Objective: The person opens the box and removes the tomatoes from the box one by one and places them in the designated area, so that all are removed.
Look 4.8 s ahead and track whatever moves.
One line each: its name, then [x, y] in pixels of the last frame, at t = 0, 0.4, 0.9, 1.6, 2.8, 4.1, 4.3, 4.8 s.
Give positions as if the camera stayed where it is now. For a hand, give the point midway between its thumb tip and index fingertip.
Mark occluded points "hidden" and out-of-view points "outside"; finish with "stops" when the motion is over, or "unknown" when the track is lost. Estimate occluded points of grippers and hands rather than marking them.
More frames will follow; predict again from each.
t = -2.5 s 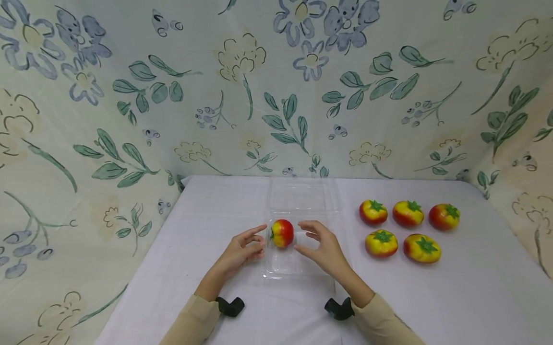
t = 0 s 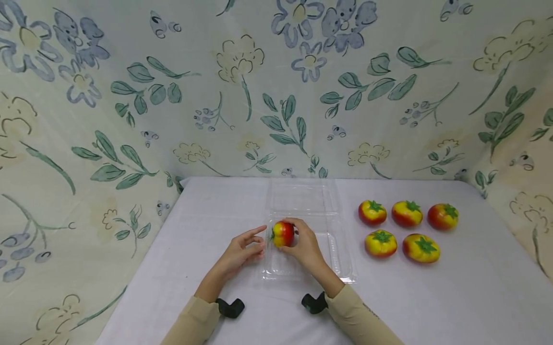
red and yellow tomato: [283, 234] [284, 234] [286, 235] [286, 236] [284, 231] [294, 234] [297, 236] [302, 238]
right hand: [285, 235] [287, 236] [288, 236] [287, 237] [287, 230] [301, 233] [303, 235] [309, 237]

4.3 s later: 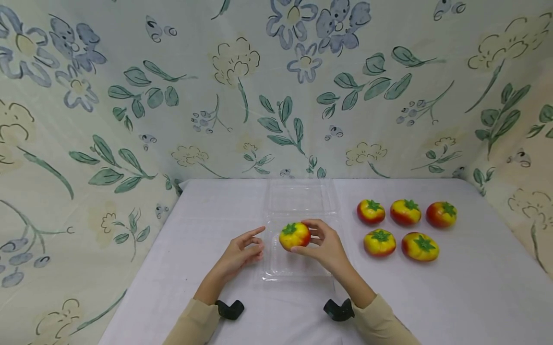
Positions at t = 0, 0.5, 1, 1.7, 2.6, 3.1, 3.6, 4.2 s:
red and yellow tomato: [295, 237] [300, 239] [308, 239] [319, 239] [333, 239] [344, 237] [353, 236] [364, 235]
right hand: [301, 236] [307, 237] [316, 237] [327, 237] [343, 237] [354, 234] [363, 233] [375, 233]

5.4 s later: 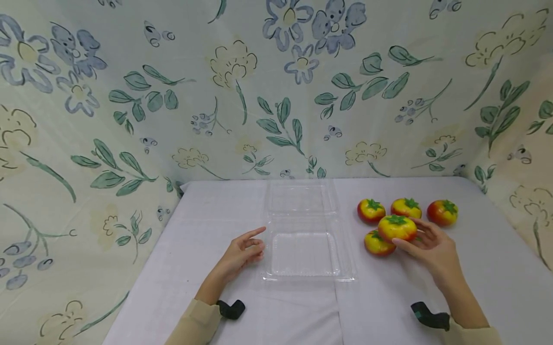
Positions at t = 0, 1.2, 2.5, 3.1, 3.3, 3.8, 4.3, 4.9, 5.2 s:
red and yellow tomato: [397, 229] [437, 223] [455, 229] [456, 234] [456, 235] [455, 238] [455, 239] stops
right hand: [410, 228] [451, 222] [470, 228] [472, 232] [472, 233] [470, 235] [469, 236] [473, 237] [473, 238]

